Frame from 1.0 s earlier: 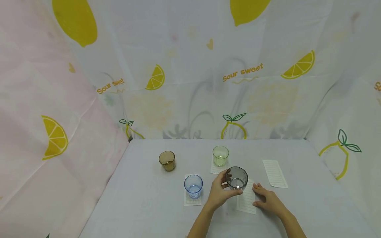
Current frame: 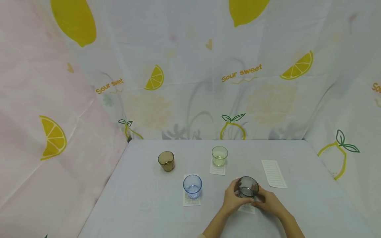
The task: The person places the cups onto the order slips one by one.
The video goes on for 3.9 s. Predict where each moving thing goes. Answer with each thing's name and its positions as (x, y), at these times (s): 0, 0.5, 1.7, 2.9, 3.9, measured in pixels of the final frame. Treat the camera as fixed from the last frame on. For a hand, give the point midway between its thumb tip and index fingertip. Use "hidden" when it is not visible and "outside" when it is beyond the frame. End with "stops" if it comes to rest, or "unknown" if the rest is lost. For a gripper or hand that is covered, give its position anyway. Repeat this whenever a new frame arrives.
left hand: (245, 190) (247, 192) (244, 193) (240, 196) (171, 169)

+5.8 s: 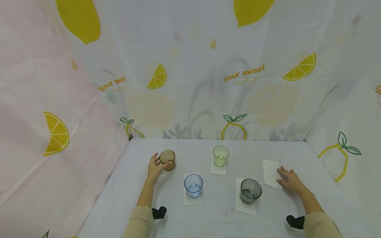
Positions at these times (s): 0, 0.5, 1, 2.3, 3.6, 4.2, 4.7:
amber glass cup: (168, 160) (168, 160) (168, 159) (168, 159) (182, 142) (193, 139) (208, 139)
left hand: (159, 158) (160, 158) (162, 158) (163, 160) (176, 141) (187, 138) (202, 137)

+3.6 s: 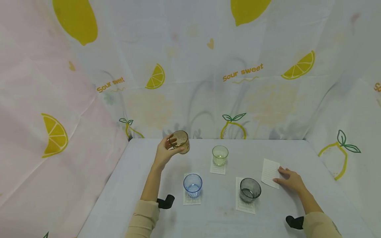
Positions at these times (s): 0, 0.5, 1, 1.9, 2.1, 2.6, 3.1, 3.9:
amber glass cup: (180, 142) (192, 139) (206, 138) (233, 143) (240, 145) (252, 149) (265, 154) (268, 161)
left hand: (174, 141) (186, 138) (201, 137) (228, 141) (235, 142) (249, 147) (261, 152) (264, 161)

